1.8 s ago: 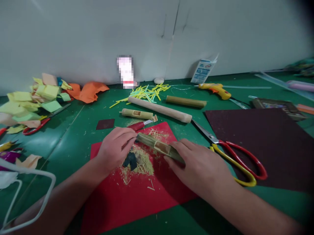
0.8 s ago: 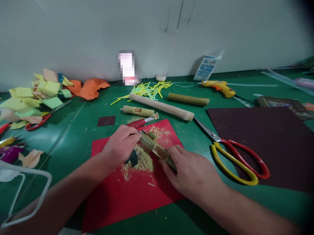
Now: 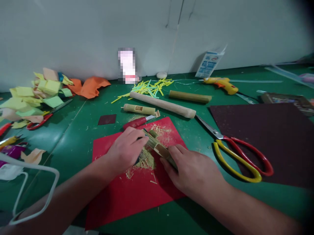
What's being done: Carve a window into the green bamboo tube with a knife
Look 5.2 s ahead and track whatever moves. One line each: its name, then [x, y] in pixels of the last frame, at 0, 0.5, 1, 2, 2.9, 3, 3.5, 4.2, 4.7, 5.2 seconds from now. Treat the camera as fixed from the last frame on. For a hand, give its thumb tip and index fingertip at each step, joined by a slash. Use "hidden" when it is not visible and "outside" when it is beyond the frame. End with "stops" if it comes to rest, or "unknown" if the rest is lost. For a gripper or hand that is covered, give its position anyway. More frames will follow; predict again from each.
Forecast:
small dark piece of sandpaper: [140, 138] [141, 139] [141, 139] hidden [144, 132] hidden hidden hidden hidden hidden
left hand: [143, 141]/[148, 139] [144, 141]/[148, 139] [144, 142]/[147, 141] [145, 142]/[149, 142] [146, 142]/[149, 142] [147, 144]/[150, 144] [147, 144]/[149, 143] [149, 145]/[152, 145] stops

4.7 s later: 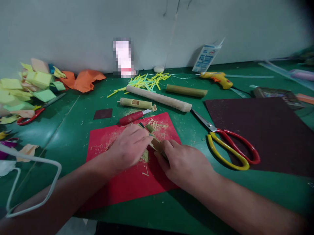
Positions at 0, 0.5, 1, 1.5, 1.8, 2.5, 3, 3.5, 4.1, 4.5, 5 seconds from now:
small dark piece of sandpaper: hidden hidden hidden hidden hidden [137, 122] [129, 127] [144, 141] [149, 137] hidden hidden
left hand: [147, 138]/[149, 137] [146, 138]/[149, 136] [145, 137]/[147, 136] [145, 139]/[148, 138] [145, 138]/[148, 138] [135, 119]/[136, 116] [139, 128]/[139, 127] [149, 141]/[154, 137] stops

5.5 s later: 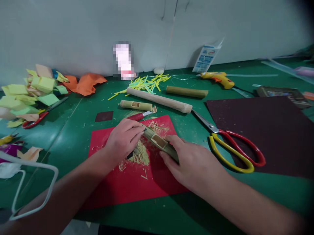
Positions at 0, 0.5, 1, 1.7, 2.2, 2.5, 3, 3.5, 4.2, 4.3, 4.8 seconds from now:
left hand: [143, 133]/[147, 129] [148, 142]/[153, 139] [147, 140]/[151, 136] [147, 138]/[153, 132] [147, 140]/[154, 136] [146, 140]/[152, 136] [145, 138]/[149, 136] [147, 139]/[151, 138] [143, 134]/[147, 133] [144, 136]/[148, 134] [146, 139]/[151, 137]

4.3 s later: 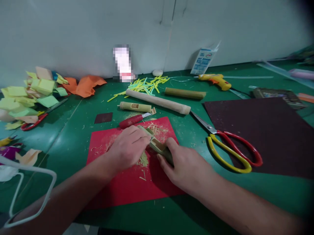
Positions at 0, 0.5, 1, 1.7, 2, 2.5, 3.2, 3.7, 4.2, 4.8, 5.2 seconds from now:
left hand: [144, 137]/[148, 135] [146, 140]/[151, 137] [147, 140]/[150, 140] [146, 140]/[151, 136] [146, 141]/[151, 138] [144, 135]/[148, 133] [146, 138]/[148, 136] [145, 137]/[148, 136] [144, 136]/[146, 134] [150, 143]/[154, 140] [149, 141]/[152, 138]

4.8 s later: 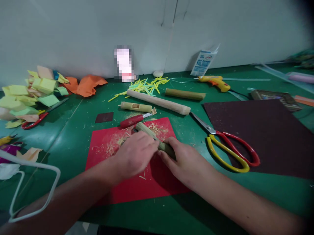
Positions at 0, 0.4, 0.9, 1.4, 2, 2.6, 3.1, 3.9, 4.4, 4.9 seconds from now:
left hand: [151, 143]/[155, 140] [150, 140]/[153, 138] [151, 144]/[155, 141] [152, 144]/[155, 141] [141, 128]/[144, 126] [140, 129]/[142, 127] [142, 133]/[143, 133] [142, 135]/[144, 135] [142, 134]/[143, 136] [141, 133]/[142, 134]

